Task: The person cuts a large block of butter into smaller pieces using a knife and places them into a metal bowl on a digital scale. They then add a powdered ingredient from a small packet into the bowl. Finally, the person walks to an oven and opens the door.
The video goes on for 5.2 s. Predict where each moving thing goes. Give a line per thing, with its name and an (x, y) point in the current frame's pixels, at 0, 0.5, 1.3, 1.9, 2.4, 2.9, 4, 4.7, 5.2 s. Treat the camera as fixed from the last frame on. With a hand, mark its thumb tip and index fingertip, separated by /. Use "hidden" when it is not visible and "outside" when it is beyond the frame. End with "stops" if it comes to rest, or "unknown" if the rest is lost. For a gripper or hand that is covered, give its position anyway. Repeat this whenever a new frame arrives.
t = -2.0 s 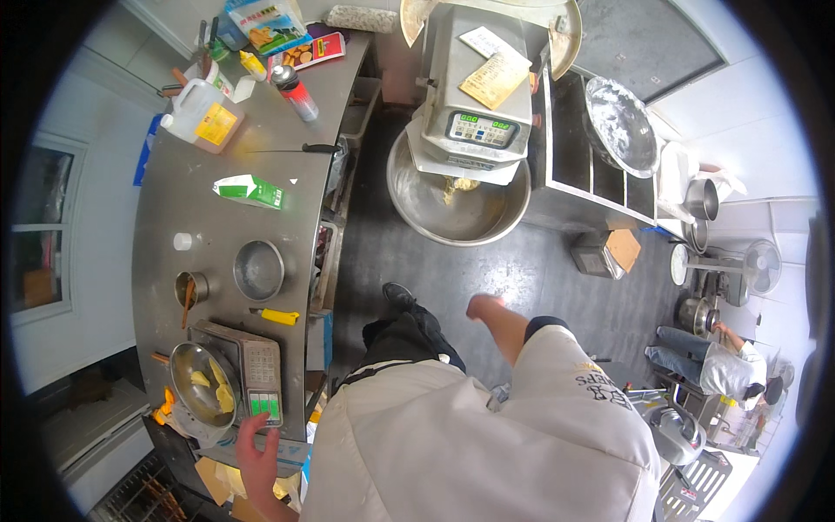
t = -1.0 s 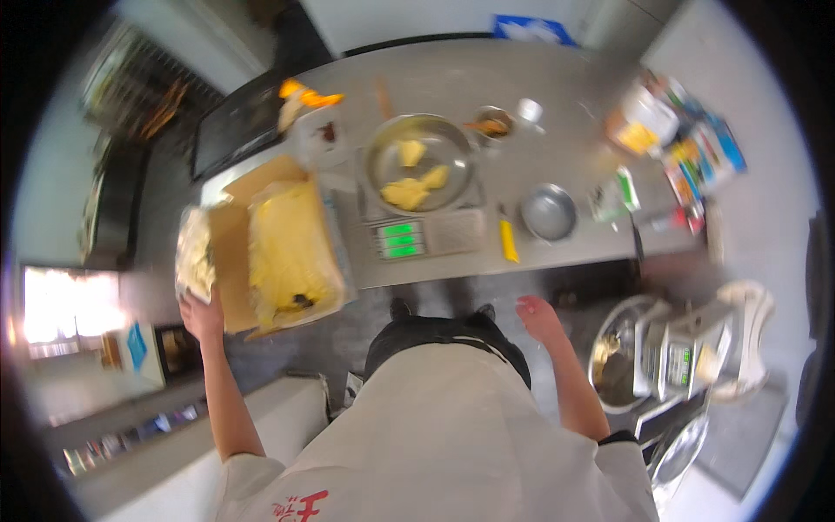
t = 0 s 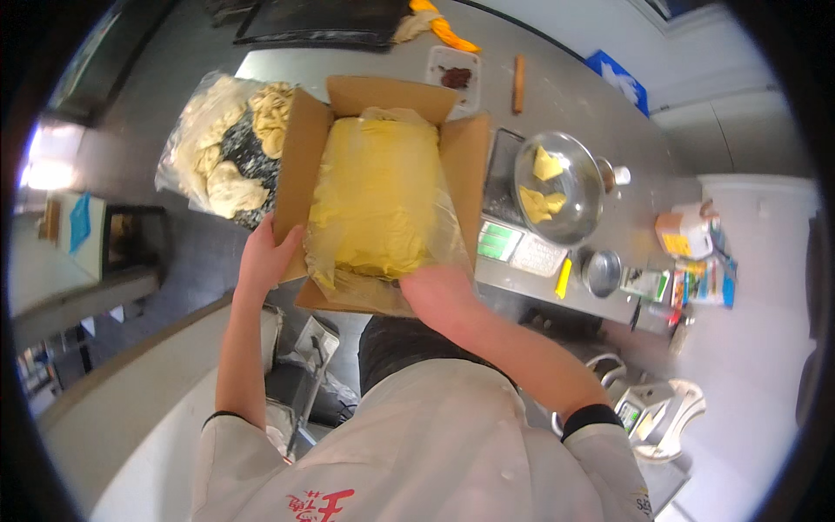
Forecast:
white and blue cardboard box of butter: (378, 198) (363, 185) (347, 169) (326, 172) (406, 202) (382, 194) (382, 190) (378, 189) (387, 196)
black-handled buttery knife: (384, 274) (511, 330) (513, 363) (470, 267) hidden hidden hidden hidden hidden
left hand: (298, 227)/(286, 215) (282, 209)/(269, 196) (298, 198)/(279, 187) (262, 224)/(249, 203) (324, 299)/(339, 253) (322, 267)/(305, 225) (329, 277)/(328, 258) (354, 229)/(342, 179) (345, 201)/(326, 168)
right hand: (417, 297)/(420, 295) (534, 356)/(530, 348) (510, 387)/(501, 383) (469, 265)/(464, 263) (464, 318)/(461, 309) (456, 264)/(473, 238) (395, 244)/(395, 229) (427, 115)/(439, 111) (403, 197)/(408, 173)

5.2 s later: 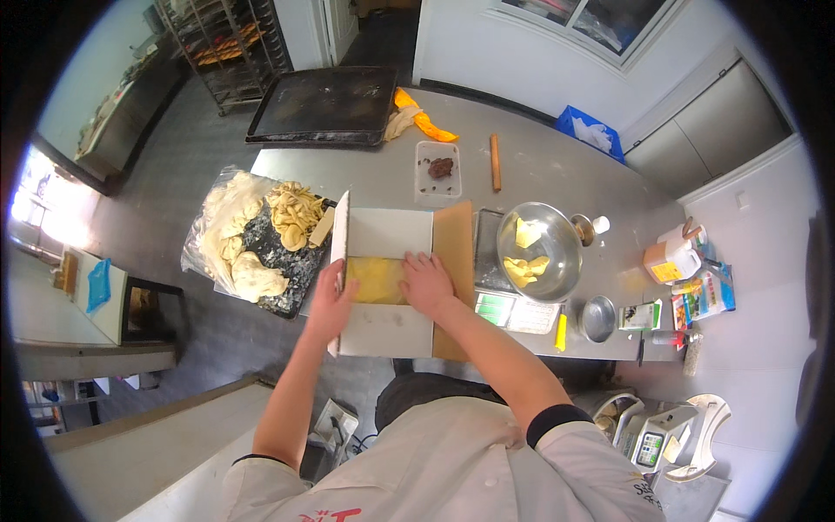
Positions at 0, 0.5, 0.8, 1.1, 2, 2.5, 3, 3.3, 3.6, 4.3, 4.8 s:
white and blue cardboard box of butter: (393, 281) (385, 280) (378, 284) (379, 289) (373, 358) (434, 407) (475, 432) (469, 408) (459, 389) (463, 384) (515, 343)
left hand: (358, 288)/(340, 260) (365, 299)/(350, 270) (350, 286)/(337, 273) (345, 299)/(332, 287) (334, 343)/(352, 347) (412, 393)/(416, 398) (477, 398)/(476, 404) (464, 378)/(465, 388) (439, 413)/(438, 411) (436, 422)/(436, 417) (439, 417)/(440, 410)
right hand: (407, 282)/(410, 260) (416, 301)/(426, 277) (403, 298)/(433, 272) (412, 310)/(433, 290) (427, 344)/(406, 353) (483, 419)/(469, 412) (485, 453)/(478, 445) (491, 426)/(483, 419) (468, 419)/(464, 426) (462, 418)/(448, 419) (509, 356)/(500, 349)

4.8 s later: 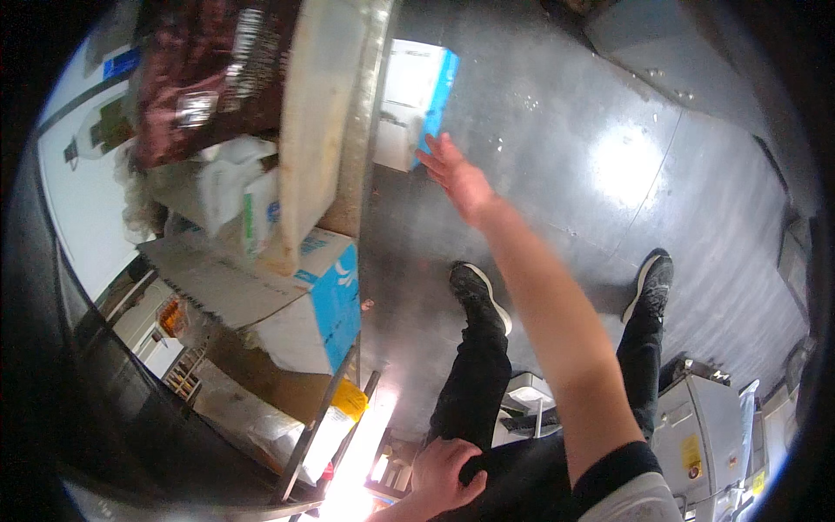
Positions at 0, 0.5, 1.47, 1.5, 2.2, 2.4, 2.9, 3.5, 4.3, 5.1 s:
small white powder packet with blue print: (260, 211) (255, 241) hidden hidden hidden hidden hidden hidden hidden hidden
right hand: (445, 138)/(439, 140) (290, 220)/(278, 205) unknown

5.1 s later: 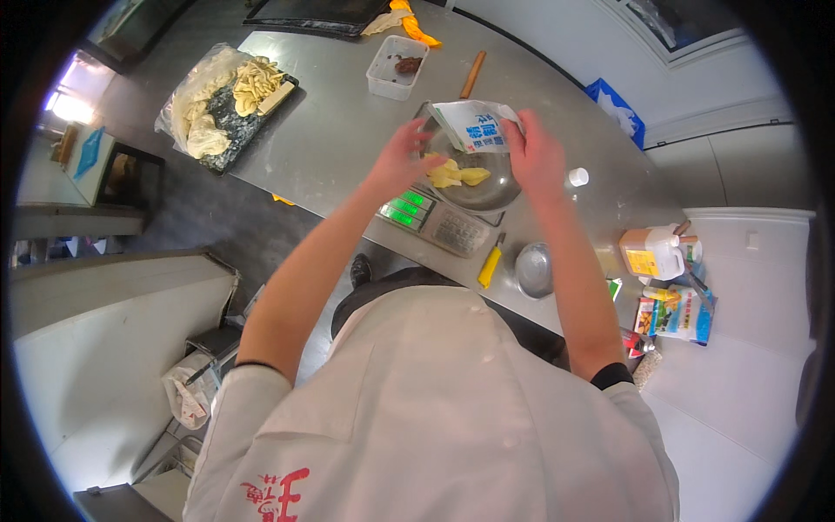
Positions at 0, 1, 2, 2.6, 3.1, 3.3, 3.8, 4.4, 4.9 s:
left hand: (437, 159)/(427, 137) (474, 137)/(474, 138) (475, 138)/(467, 142) (473, 141)/(466, 147) (479, 138)/(474, 143) (479, 141)/(469, 146) stops
right hand: (500, 123)/(510, 123) (500, 132)/(507, 116) (481, 126)/(497, 127) (481, 126)/(493, 129) (488, 128)/(502, 129) (485, 127)/(499, 132) (487, 134)/(498, 132) (486, 125)/(500, 128) (499, 142)/(505, 131)

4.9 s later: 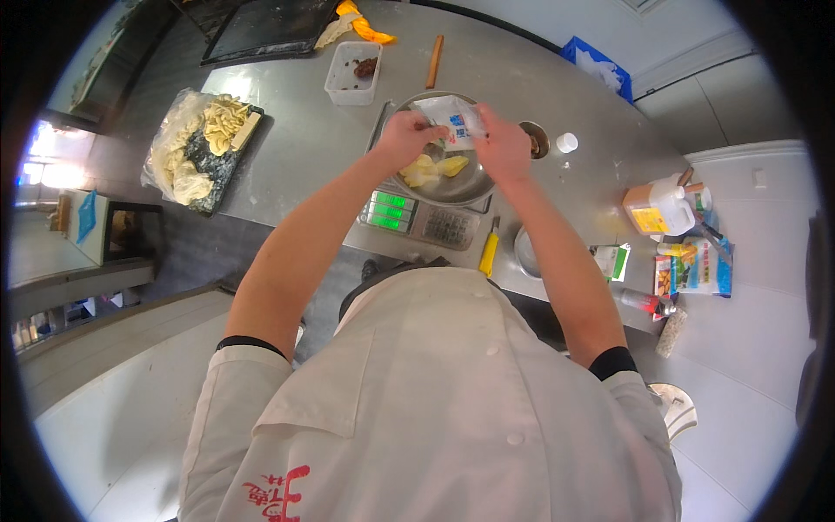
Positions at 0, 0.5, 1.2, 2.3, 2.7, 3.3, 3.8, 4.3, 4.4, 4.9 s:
small white powder packet with blue print: (449, 121) (450, 115) (492, 135) (543, 172) (580, 205) (521, 251) (500, 307) (471, 332) (469, 322) hidden
left hand: (450, 133)/(438, 140) (453, 134)/(453, 134) (483, 124)/(468, 125) (429, 156)/(435, 154) (352, 233)/(356, 236) (414, 242)/(426, 230) (483, 325)/(494, 314) (426, 326)/(429, 314) (387, 332)/(386, 319) (346, 377)/(340, 366)
right hand: (470, 129)/(475, 116) (432, 126)/(450, 106) (501, 136)/(491, 131) (553, 177)/(534, 165) (577, 206)/(568, 189) (522, 252)/(516, 237) (502, 314)/(502, 303) (474, 336)/(470, 334) (471, 325)/(468, 323) (439, 267)/(439, 267)

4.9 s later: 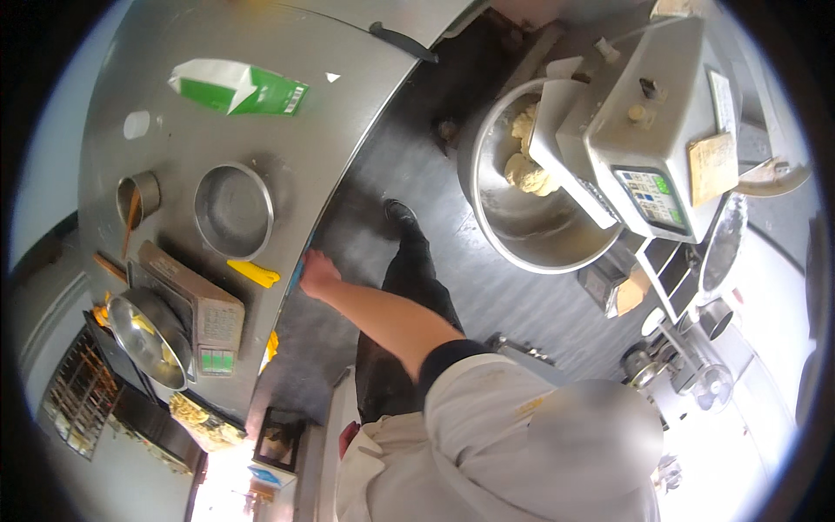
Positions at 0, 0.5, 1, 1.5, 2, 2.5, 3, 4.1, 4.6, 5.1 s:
left hand: (372, 425)/(368, 414) (405, 437)/(400, 417) (379, 431)/(377, 417) (351, 446)/(351, 432) (363, 484)/(363, 475) outside outside/(227, 521) (165, 488)/(163, 487) (179, 454)/(181, 453) (162, 445)/(162, 444)
right hand: (304, 272)/(307, 266) (403, 427)/(399, 417) (373, 435)/(378, 424) (325, 447)/(328, 438) (239, 490)/(248, 485) (214, 508)/(220, 505) (189, 514)/(188, 513) (163, 489)/(160, 487) (146, 429)/(147, 428) (131, 420)/(133, 419)

